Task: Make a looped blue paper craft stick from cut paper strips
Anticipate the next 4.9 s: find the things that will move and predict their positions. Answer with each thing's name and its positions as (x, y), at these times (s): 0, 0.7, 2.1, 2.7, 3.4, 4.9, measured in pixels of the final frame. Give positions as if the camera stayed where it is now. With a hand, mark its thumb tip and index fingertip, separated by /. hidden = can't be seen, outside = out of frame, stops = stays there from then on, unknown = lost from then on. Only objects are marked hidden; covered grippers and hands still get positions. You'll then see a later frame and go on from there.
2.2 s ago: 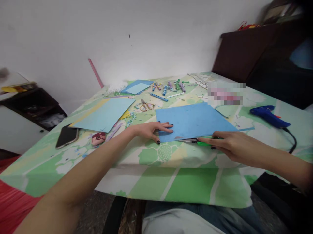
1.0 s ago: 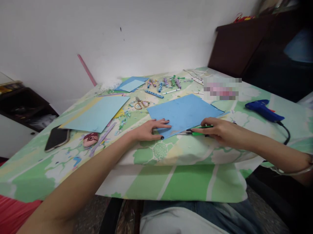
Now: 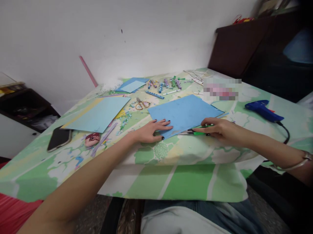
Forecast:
green utility knife: (198, 132) (198, 130) (198, 132) (198, 133) (201, 139) (198, 140)
right hand: (208, 132)/(192, 130) (206, 130)/(191, 131) (208, 131)/(192, 132) (207, 132)/(192, 132) (213, 142)/(198, 134) (210, 141)/(195, 136)

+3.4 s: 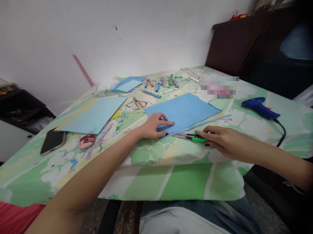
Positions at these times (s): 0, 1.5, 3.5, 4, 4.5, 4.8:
green utility knife: (198, 138) (195, 138) hidden hidden (183, 143) (213, 147)
left hand: (169, 135)/(174, 124) (164, 135)/(175, 124) (179, 133)/(178, 114) (179, 133)/(178, 114) (179, 132)/(179, 114) (174, 122)/(172, 116)

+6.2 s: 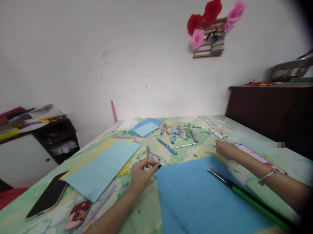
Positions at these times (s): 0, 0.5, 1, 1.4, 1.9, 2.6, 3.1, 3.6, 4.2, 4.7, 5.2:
thin blue paper strip: (196, 216) (173, 217) (147, 231) outside outside outside (185, 207) (174, 203) (136, 224) (165, 166) (167, 174)
white pen: (215, 147) (176, 144) (186, 157) (184, 162) (175, 166) (191, 191) (170, 176) (180, 179) (171, 174) (178, 174) (177, 182)
left hand: (159, 164)/(158, 166) (172, 158)/(167, 154) (183, 168)/(185, 173) (179, 177)/(181, 182) (187, 185)/(179, 166) (186, 196)/(184, 188) (182, 184)/(176, 177) (179, 188)/(184, 188) (182, 182)/(181, 179) (178, 177)/(179, 177) (180, 186)/(181, 184)
right hand: (216, 147)/(217, 148) (182, 147)/(181, 148) (193, 165)/(187, 162) (191, 171)/(190, 171) (186, 174)/(187, 179) (188, 188)/(190, 182) (189, 187)/(178, 185) (192, 180)/(184, 183) (189, 181)/(181, 180) (187, 178)/(180, 179) (184, 186)/(179, 187)

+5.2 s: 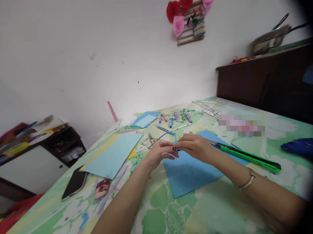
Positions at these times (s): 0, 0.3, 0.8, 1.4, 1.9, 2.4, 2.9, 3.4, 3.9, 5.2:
thin blue paper strip: (162, 135) (161, 133) (159, 132) (177, 162) (180, 165) (183, 164) (171, 141) (174, 142) (175, 145) (170, 152)
white pen: (175, 148) (176, 148) (177, 147) (178, 144) (178, 148) (183, 127) (168, 136) (163, 138) (169, 140) (170, 133)
left hand: (176, 148)/(177, 148) (178, 149)/(177, 150) (178, 148)/(179, 148) (175, 147)/(177, 150) (177, 149)/(179, 149) (184, 163)/(181, 162) (173, 141)/(174, 142) (173, 138)/(173, 145) (176, 141)/(176, 144) (180, 143)/(180, 151)
right hand: (179, 147)/(176, 150) (182, 146)/(177, 147) (182, 146)/(178, 145) (182, 143)/(180, 147) (185, 147)/(185, 152) (194, 135)/(189, 133) (179, 142)/(175, 138) (178, 144)/(173, 143) (177, 139)/(183, 151) (182, 139)/(183, 143)

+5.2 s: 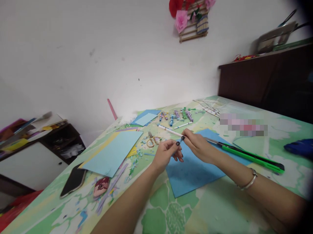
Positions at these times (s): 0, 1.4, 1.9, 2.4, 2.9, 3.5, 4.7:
thin blue paper strip: (171, 151) (176, 145) (175, 178) (183, 164) (169, 120) (171, 144) (177, 146)
white pen: (171, 131) (181, 132) (173, 135) (174, 141) (179, 143) (177, 147) (176, 135)
left hand: (181, 142)/(181, 150) (179, 147)/(176, 150) (187, 152)/(185, 156) (175, 139)/(177, 140) (176, 148)/(183, 141) (177, 149)/(180, 148) (175, 145)/(173, 137)
right hand: (184, 138)/(184, 142) (189, 137)/(187, 140) (187, 140)/(186, 141) (186, 146)/(179, 145) (184, 147)/(180, 149) (188, 153)/(179, 149) (190, 144)/(180, 139)

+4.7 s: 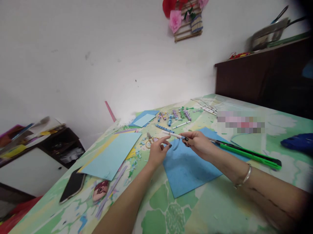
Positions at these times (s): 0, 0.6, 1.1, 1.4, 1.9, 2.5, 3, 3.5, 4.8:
thin blue paper strip: (175, 146) (210, 187) (170, 144) (166, 146) (177, 142) (161, 125) (171, 124) (187, 134) (176, 152)
white pen: (174, 135) (167, 145) (161, 145) (165, 140) (165, 141) (175, 140) (178, 147) (177, 146) (175, 148)
left hand: (173, 145)/(171, 137) (178, 150)/(176, 147) (172, 144)/(167, 133) (173, 145)/(173, 142) (176, 145)/(176, 147) (177, 144)/(182, 140) (178, 156)/(184, 156) (176, 152)/(181, 150) (171, 158)/(178, 153)
right hand: (187, 144)/(177, 139) (183, 157)/(173, 153) (180, 157)/(172, 154) (181, 153)/(173, 148) (182, 148)/(174, 142) (186, 145)/(178, 141) (182, 154)/(177, 152) (186, 154)/(179, 148) (189, 152)/(179, 148)

